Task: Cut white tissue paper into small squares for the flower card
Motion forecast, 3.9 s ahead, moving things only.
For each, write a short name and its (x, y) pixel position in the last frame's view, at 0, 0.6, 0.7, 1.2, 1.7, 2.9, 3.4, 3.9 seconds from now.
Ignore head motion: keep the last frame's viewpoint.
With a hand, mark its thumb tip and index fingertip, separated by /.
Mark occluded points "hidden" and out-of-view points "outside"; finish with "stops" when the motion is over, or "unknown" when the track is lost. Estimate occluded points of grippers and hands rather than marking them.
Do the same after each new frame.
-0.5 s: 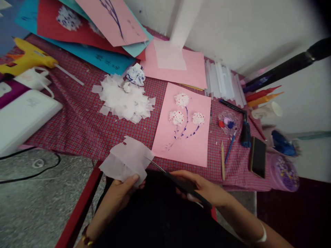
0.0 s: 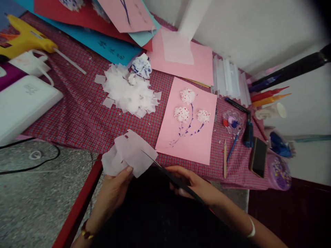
black-handled scissors: (175, 179) (175, 181) (175, 180) (172, 178) (164, 174) (155, 171) (157, 171) (165, 166)
white tissue paper sheet: (129, 154) (129, 155) (129, 155) (129, 161) (127, 164) hidden hidden (85, 140)
left hand: (133, 164)/(124, 147) (136, 163)/(127, 148) (135, 164)/(127, 149) (126, 163)/(122, 156) (126, 166)/(122, 157) unknown
right hand: (175, 196)/(163, 172) (175, 196)/(165, 173) (174, 196)/(164, 173) (179, 194)/(163, 176) (167, 189)/(157, 175) (155, 183)/(151, 175) (161, 180)/(153, 176) (176, 176)/(163, 177)

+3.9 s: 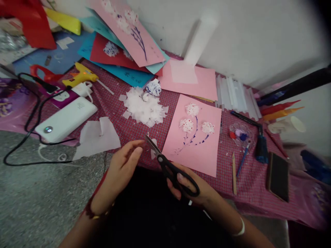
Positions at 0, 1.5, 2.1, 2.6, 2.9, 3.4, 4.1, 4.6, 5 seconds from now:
black-handled scissors: (169, 167) (189, 155) (159, 135) (162, 131) (164, 130) (172, 125) (170, 126) (170, 124) (175, 122)
narrow white tissue strip: (154, 148) (156, 114) (140, 112) (146, 108) (151, 106) (146, 91) (153, 101) (147, 103) (148, 104)
left hand: (143, 151)/(142, 140) (153, 118)/(147, 121) (141, 110)/(137, 112) (146, 106)/(144, 109) (151, 106)/(144, 108) (145, 94)/(139, 95) (155, 102)/(150, 107) (150, 103)/(147, 104) (149, 107)/(147, 107)
right hand: (177, 175)/(166, 179) (197, 170)/(178, 158) (161, 145)/(154, 129) (162, 141)/(157, 126) (161, 140)/(157, 128) (176, 131)/(166, 133) (169, 132)/(164, 130) (172, 129)/(164, 131) (183, 122)/(169, 127)

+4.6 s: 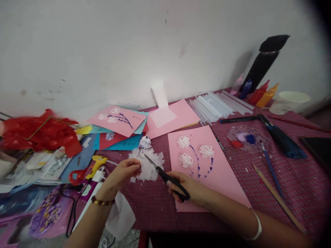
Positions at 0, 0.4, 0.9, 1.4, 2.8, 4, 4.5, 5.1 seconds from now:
narrow white tissue strip: (141, 166) (143, 165) (143, 167) (146, 168) (141, 155) (146, 158) hidden hidden
left hand: (142, 166)/(142, 166) (145, 167)/(144, 168) (145, 172)/(144, 162) (145, 169)/(146, 171) (142, 160)/(141, 157) (145, 165)/(148, 153) (124, 177)/(125, 170) (119, 169)/(121, 174)
right hand: (165, 183)/(165, 184) (171, 172)/(167, 177) (171, 175)/(170, 181) (171, 177)/(171, 183) (168, 187)/(169, 190) (175, 176)/(164, 185) (178, 175)/(168, 185) (180, 173)/(166, 180)

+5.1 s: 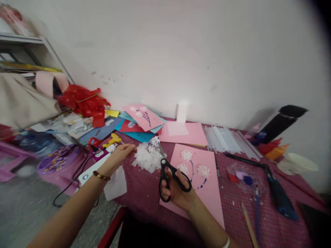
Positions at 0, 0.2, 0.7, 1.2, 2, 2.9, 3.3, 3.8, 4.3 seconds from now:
black-handled scissors: (168, 168) (166, 167) (161, 174) (164, 171) (182, 242) (173, 240) stops
white tissue paper sheet: (115, 184) (115, 184) (115, 183) (121, 185) (140, 196) (139, 201) (142, 204) (143, 207) (142, 207)
left hand: (138, 144)/(135, 150) (113, 161)/(113, 167) (110, 192)/(110, 190) (113, 193)/(116, 179) (136, 212)/(136, 210) (144, 217)/(142, 216) (146, 218)/(145, 219) stops
right hand: (178, 169)/(164, 170) (174, 170)/(163, 172) (167, 176)/(157, 179) (167, 177)/(162, 182) outside/(177, 238) outside/(167, 238) outside/(166, 238) outside/(167, 237) outside/(167, 236)

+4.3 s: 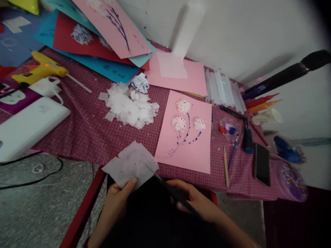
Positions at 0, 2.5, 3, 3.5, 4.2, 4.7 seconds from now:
black-handled scissors: (173, 192) (158, 180) (161, 176) (183, 168) (191, 167) hidden
white tissue paper sheet: (130, 165) (136, 171) (88, 149) (110, 120) stops
narrow white tissue strip: hidden (151, 158) (144, 156) (148, 159) (155, 150) (117, 96)
left hand: (139, 178)/(137, 175) (144, 184)/(145, 172) (91, 152)/(87, 139) (131, 153)/(132, 144) (147, 146)/(147, 147) (119, 94)/(114, 91)
right hand: (174, 207)/(163, 186) (161, 191)/(160, 193) (175, 184)/(155, 184) (199, 183)/(176, 177) (207, 190)/(182, 179) unknown

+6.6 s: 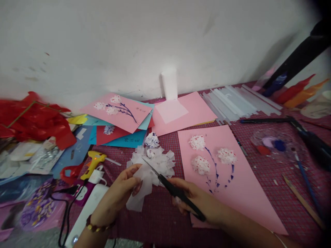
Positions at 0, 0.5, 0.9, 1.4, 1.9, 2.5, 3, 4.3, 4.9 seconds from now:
black-handled scissors: (172, 189) (171, 190) (172, 192) (171, 188) (170, 190) (170, 193) (170, 189) (177, 188) (188, 189)
white tissue paper sheet: (140, 191) (140, 191) (140, 191) (140, 191) (140, 191) (140, 191) (140, 191) hidden (153, 192)
narrow white tissue strip: (145, 167) (140, 163) (147, 165) (142, 166) (138, 159) (140, 161) (147, 168) hidden hidden
left hand: (144, 181)/(146, 172) (139, 166)/(134, 169) (148, 165)/(142, 172) (142, 169)/(140, 171) (139, 165)/(135, 166) (143, 164)/(138, 166) (152, 169)/(149, 171) unknown
right hand: (171, 205)/(161, 187) (176, 204)/(168, 199) (171, 208)/(164, 194) (171, 202)/(166, 191) (181, 204)/(167, 198) (181, 205)/(171, 206) (178, 198)/(173, 199) (185, 195)/(178, 198) (196, 206)/(186, 199)

